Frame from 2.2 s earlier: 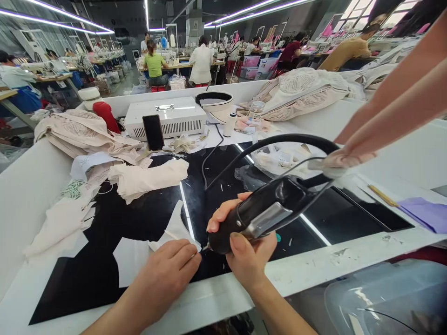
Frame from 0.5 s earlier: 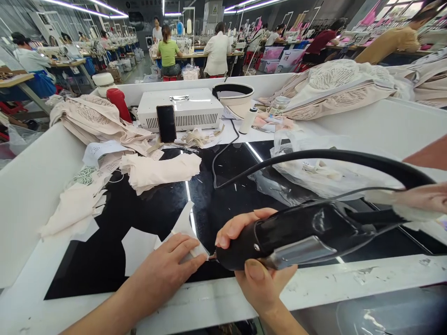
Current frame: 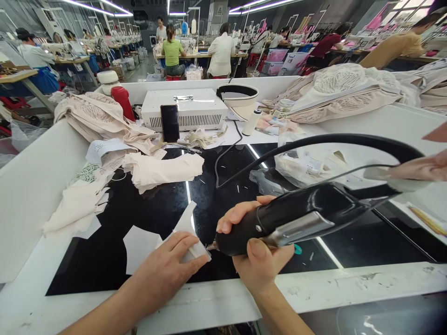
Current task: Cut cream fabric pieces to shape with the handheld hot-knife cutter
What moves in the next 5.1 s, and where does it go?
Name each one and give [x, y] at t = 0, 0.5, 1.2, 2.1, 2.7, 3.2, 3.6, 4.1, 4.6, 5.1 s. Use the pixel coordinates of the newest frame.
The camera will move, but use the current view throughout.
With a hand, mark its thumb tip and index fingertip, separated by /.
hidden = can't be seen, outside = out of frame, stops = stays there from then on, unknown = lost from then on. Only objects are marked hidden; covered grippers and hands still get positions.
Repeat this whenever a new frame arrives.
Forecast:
black hot-knife cutter: [290, 219] [280, 217] [287, 229] [266, 217] [286, 233] [282, 226] [263, 219] [254, 214] [253, 218] [260, 219]
cream fabric piece: [178, 236] [178, 237] [181, 246] [183, 244] [182, 244] [182, 243] [182, 243] [183, 246] [184, 263] [184, 263]
left hand: [190, 262]/[209, 256] [189, 261]/[209, 256] [196, 278]/[205, 262] [195, 269]/[202, 255] [194, 269]/[201, 255] [192, 269]/[201, 255] [192, 268]/[203, 255] [199, 277]/[202, 256] [172, 235]/[196, 234] [162, 240]/[193, 243]
right hand: [251, 237]/[260, 202] [239, 226]/[250, 199] [240, 243]/[253, 209] [228, 233]/[242, 200] [241, 250]/[256, 212] [240, 244]/[254, 208] [225, 227]/[238, 202] [219, 225]/[234, 200] [223, 234]/[235, 213] [223, 233]/[239, 204]

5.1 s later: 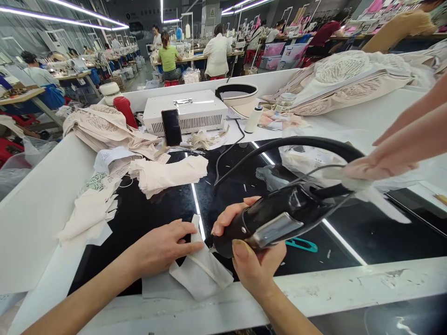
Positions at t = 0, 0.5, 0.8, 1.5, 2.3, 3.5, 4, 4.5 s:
black hot-knife cutter: [269, 219] [268, 210] [259, 208] [248, 199] [273, 189] [289, 174] stops
cream fabric piece: [196, 267] [197, 268] [197, 267] [198, 265] [193, 264] hidden hidden [206, 279]
teal thread snips: [299, 244] [299, 244] [299, 244] [299, 244] [299, 244] [290, 244] [281, 261] [264, 268]
right hand: [232, 234]/[246, 205] [233, 222]/[248, 196] [224, 217]/[239, 195] [218, 212]/[233, 191] [234, 214]/[251, 186] [300, 249]/[295, 253] [288, 269]/[264, 252] unknown

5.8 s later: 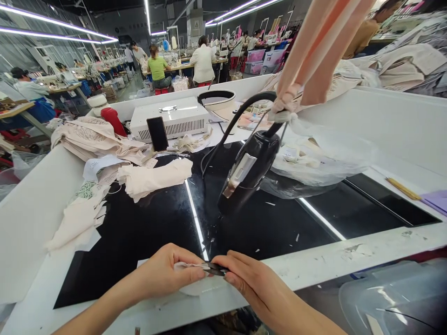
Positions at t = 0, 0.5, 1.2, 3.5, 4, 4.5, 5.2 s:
cream fabric piece: [192, 281] [192, 283] [193, 284] hidden hidden [173, 243] [163, 175]
teal thread snips: [215, 269] [214, 270] [214, 272] [241, 231] [256, 229] [256, 229] hidden
left hand: [207, 270]/[205, 288] [205, 272]/[191, 292] [207, 275]/[201, 295] unknown
right hand: [223, 269]/[213, 273] [219, 267]/[212, 276] [218, 271]/[210, 278] [223, 241]/[231, 229] unknown

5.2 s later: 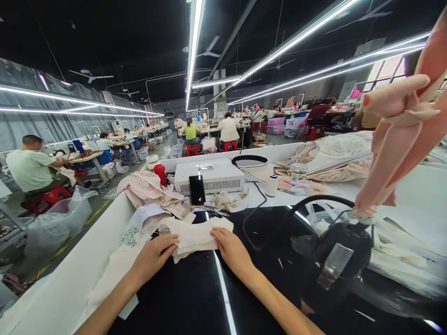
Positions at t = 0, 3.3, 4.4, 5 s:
cream fabric piece: hidden outside outside [198, 289]
left hand: [175, 246]/[181, 245] outside/[194, 333] [215, 325]/outside [166, 306]/[164, 315]

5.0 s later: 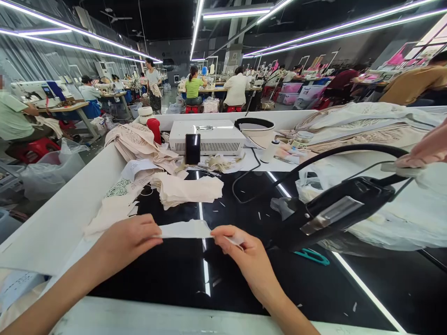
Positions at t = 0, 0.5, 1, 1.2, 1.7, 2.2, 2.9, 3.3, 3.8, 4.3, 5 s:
black hot-knife cutter: [334, 210] [334, 210] [334, 210] [338, 211] [293, 210] [279, 206] [276, 207] [274, 206] [274, 207] [269, 208] [261, 210]
cream fabric piece: [187, 229] [174, 256] [177, 271] [176, 272] [173, 274] stops
left hand: [158, 238]/[156, 244] [198, 254]/[206, 257] [224, 278]/[233, 276] [230, 279]/[235, 271] [229, 284]/[230, 269] [230, 286]/[230, 270] [228, 287]/[229, 270] [228, 287]/[229, 271] [228, 287]/[229, 270] [227, 287]/[227, 270] [224, 286]/[225, 271]
right hand: [214, 234]/[211, 236] [218, 310]/[207, 289] [307, 258]/[309, 223] [322, 242]/[312, 195] [267, 224]/[271, 200] [256, 221]/[259, 198] [251, 223]/[257, 199] [251, 220]/[255, 198] [247, 221]/[255, 200] [241, 218]/[249, 200] [238, 222]/[246, 202]

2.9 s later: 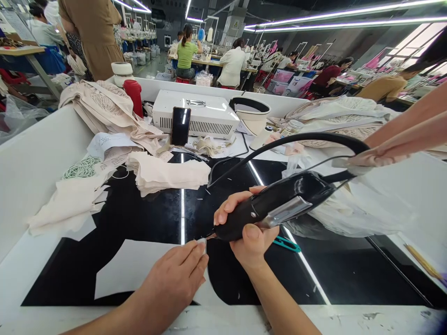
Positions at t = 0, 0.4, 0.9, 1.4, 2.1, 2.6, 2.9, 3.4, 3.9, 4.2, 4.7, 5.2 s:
black hot-knife cutter: [276, 205] [274, 203] [273, 204] [267, 205] [258, 207] [269, 204] [296, 217] [332, 246] [303, 240] [304, 238] [307, 237] [302, 239]
cream fabric piece: [147, 264] [146, 264] [146, 264] [145, 265] [146, 264] [150, 258] [143, 253] [141, 256] [139, 254] stops
left hand: [205, 272]/[208, 255] [205, 272]/[207, 256] [205, 272]/[207, 255] [204, 272]/[205, 255] [202, 273]/[204, 256] [205, 261]/[204, 249] [189, 236]/[193, 224] [202, 275]/[209, 268] [204, 274]/[210, 262] [199, 269]/[206, 255] [198, 270]/[206, 258] [200, 271]/[207, 259]
right hand: [245, 222]/[253, 192] [246, 219]/[250, 191] [240, 219]/[249, 193] [233, 215]/[244, 192] [229, 221]/[239, 195] [236, 212]/[248, 189] [253, 217]/[266, 194] [283, 258]/[294, 221] [265, 251]/[270, 217] [265, 253]/[270, 220] [273, 252]/[274, 214] [265, 250]/[270, 218]

